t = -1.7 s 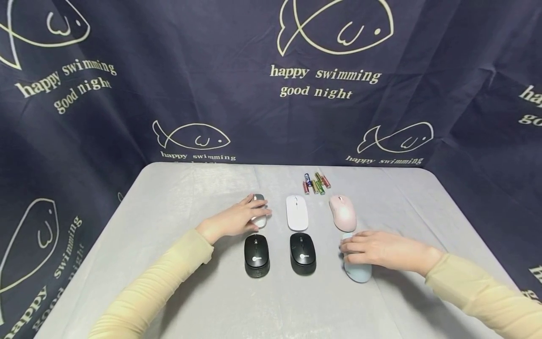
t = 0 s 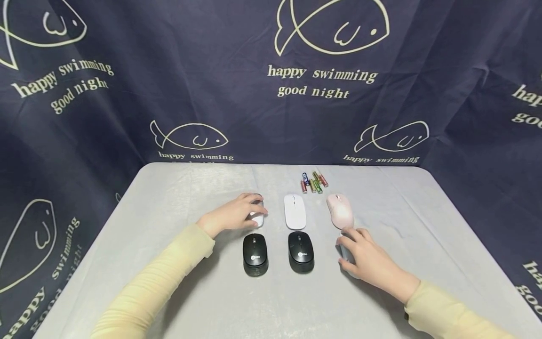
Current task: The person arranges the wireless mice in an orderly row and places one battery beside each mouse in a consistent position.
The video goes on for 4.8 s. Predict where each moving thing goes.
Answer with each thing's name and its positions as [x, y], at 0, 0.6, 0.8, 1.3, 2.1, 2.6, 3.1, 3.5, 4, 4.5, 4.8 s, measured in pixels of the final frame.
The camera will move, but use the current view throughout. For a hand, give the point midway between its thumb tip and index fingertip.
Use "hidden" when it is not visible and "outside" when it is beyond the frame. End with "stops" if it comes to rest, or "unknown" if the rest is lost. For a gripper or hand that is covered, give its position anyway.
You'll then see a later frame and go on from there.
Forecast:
right hand: [345, 253] [344, 253] [344, 253] [342, 252] [339, 226] [336, 191] [330, 177] [316, 180] [308, 184] stops

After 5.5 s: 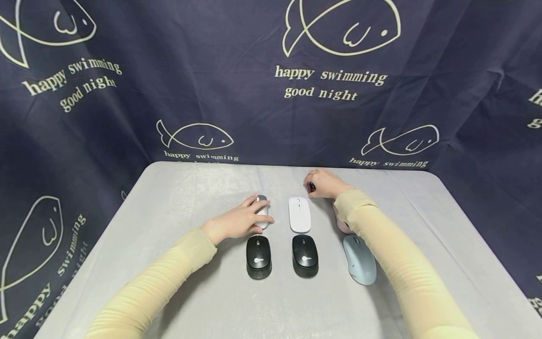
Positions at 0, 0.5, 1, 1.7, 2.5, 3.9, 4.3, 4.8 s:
red battery: [308, 187] [309, 185] [307, 182] [301, 181] [287, 195] [280, 212] stops
right hand: [313, 190] [313, 188] [310, 182] [304, 183] [289, 197] [283, 216] stops

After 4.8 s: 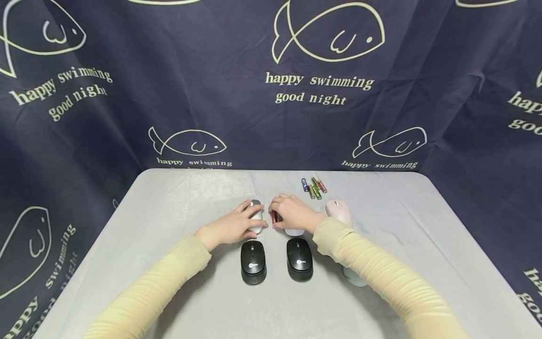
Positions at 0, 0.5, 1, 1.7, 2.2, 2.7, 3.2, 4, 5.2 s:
right hand: [277, 221] [276, 219] [280, 209] [294, 196] [302, 189] [309, 184] stops

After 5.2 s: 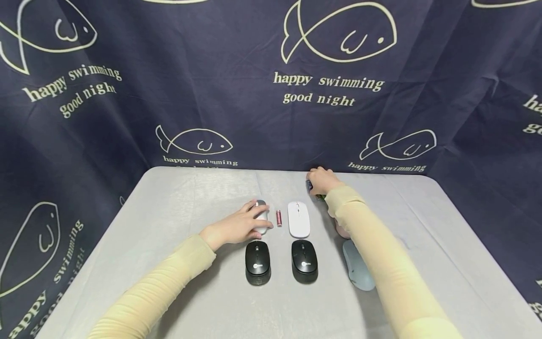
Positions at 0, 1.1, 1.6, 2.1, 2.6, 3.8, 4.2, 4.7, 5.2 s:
blue battery: [310, 186] [310, 183] [314, 177] [321, 173] [324, 177] [323, 200] [321, 208] [318, 214] [318, 216]
right hand: [315, 187] [315, 185] [318, 180] [325, 176] [328, 179] [327, 202] [325, 210] [322, 216] [322, 219]

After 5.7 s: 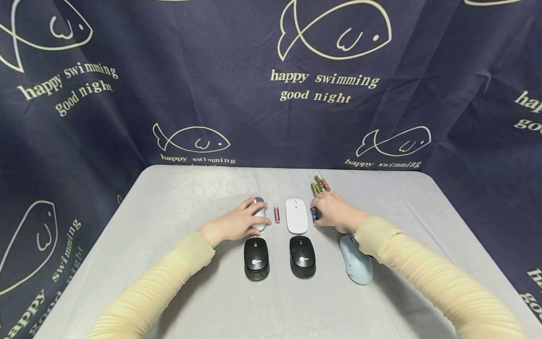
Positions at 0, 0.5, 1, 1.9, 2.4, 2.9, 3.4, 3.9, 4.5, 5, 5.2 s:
right hand: [320, 218] [320, 219] [319, 216] [319, 203] [319, 195] [320, 190] stops

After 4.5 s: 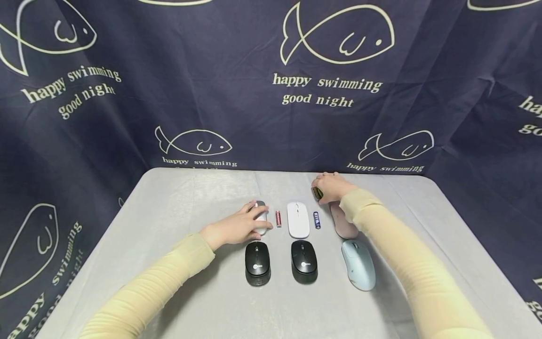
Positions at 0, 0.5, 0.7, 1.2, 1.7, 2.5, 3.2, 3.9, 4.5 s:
gold battery: [315, 193] [316, 193] [316, 193] [316, 191] [318, 188] [328, 183] [339, 192] [357, 198] [365, 208]
right hand: [322, 196] [321, 195] [321, 194] [321, 193] [323, 191] [334, 185] [343, 193] [362, 199] [371, 210]

